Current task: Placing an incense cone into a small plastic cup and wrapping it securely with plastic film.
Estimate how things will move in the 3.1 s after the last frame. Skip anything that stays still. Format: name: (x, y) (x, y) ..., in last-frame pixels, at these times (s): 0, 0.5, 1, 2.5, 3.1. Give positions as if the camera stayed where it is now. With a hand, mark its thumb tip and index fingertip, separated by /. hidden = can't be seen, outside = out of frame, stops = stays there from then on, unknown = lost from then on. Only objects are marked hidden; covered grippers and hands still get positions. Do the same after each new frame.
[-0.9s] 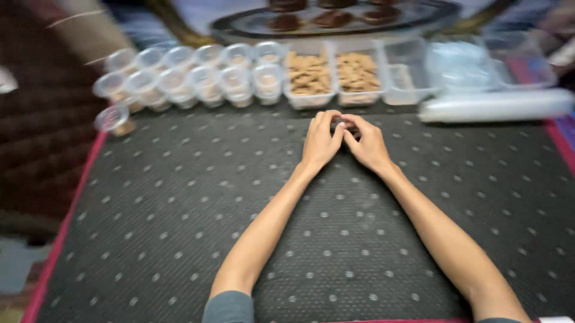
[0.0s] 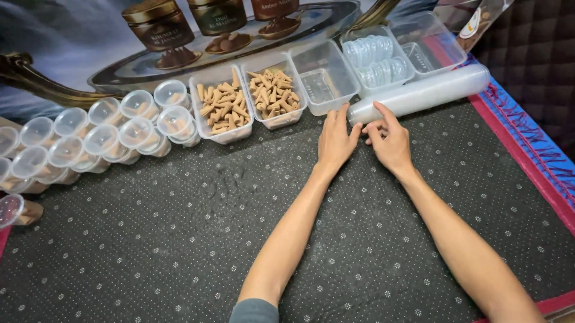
small clear plastic cup: (358, 113) (331, 125) (267, 142) (259, 146) (253, 147)
left hand: (360, 125)/(347, 104) (331, 139)/(316, 119) (271, 160)/(256, 144) (262, 160)/(249, 131) (261, 159)/(248, 132)
right hand: (372, 128)/(375, 103) (373, 125)/(378, 101) (309, 116)/(303, 107) (264, 142)/(260, 139) (263, 147)/(259, 146)

